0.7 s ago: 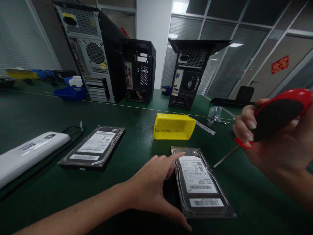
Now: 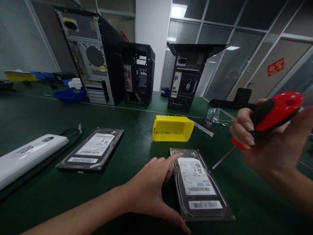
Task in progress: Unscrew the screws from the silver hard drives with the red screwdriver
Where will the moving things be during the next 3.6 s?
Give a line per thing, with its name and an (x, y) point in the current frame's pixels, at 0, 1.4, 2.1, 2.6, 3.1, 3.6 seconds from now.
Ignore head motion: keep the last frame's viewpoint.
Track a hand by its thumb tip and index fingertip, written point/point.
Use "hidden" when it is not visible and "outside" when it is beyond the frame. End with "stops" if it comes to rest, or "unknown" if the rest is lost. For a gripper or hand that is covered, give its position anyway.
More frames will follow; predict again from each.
red and black screwdriver: (254, 129) (251, 127) (247, 125) stops
left hand: outside/(185, 152) outside/(181, 151) outside/(180, 149) stops
right hand: outside/(258, 111) outside/(251, 104) (297, 94)/(241, 99) (290, 94)/(242, 102) (283, 100)/(246, 103) (257, 103)/(247, 111)

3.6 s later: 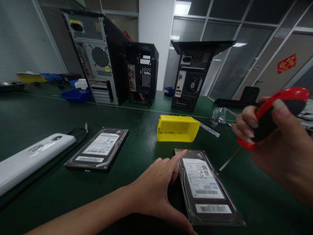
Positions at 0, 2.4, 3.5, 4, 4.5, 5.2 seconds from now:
red and black screwdriver: (262, 127) (267, 131) (268, 131) hidden hidden (215, 145)
right hand: (274, 103)/(262, 112) outside/(273, 105) outside/(277, 103) unknown

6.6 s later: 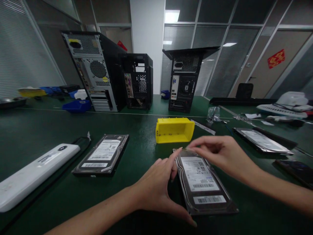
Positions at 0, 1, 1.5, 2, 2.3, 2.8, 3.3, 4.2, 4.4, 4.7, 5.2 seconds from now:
red and black screwdriver: hidden (225, 153) (225, 153) (225, 153) (223, 152) (240, 129) (225, 145) (225, 150) (227, 151) (230, 151) (230, 153)
left hand: (194, 231)/(181, 149) (192, 227)/(180, 147) (191, 224)/(181, 148) (193, 230)/(183, 154) (193, 230)/(186, 194) (192, 230)/(187, 204) (194, 230)/(189, 208) (194, 226)/(189, 209) stops
right hand: (189, 152)/(186, 152) (203, 215)/(199, 220) (207, 220)/(192, 220) (222, 172)/(204, 166) (216, 152)/(214, 141) (236, 128)/(228, 131) (223, 155)/(208, 149) (223, 164)/(208, 152) (223, 165)/(210, 152) (226, 167)/(214, 155) (226, 167)/(212, 152)

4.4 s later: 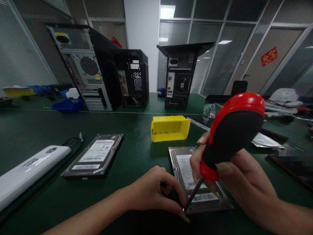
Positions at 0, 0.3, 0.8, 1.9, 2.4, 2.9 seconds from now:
right hand: (217, 164)/(204, 150) (220, 167)/(207, 153) (220, 166)/(205, 150) (220, 163)/(205, 147) (219, 164)/(207, 149) (205, 169)/(199, 145)

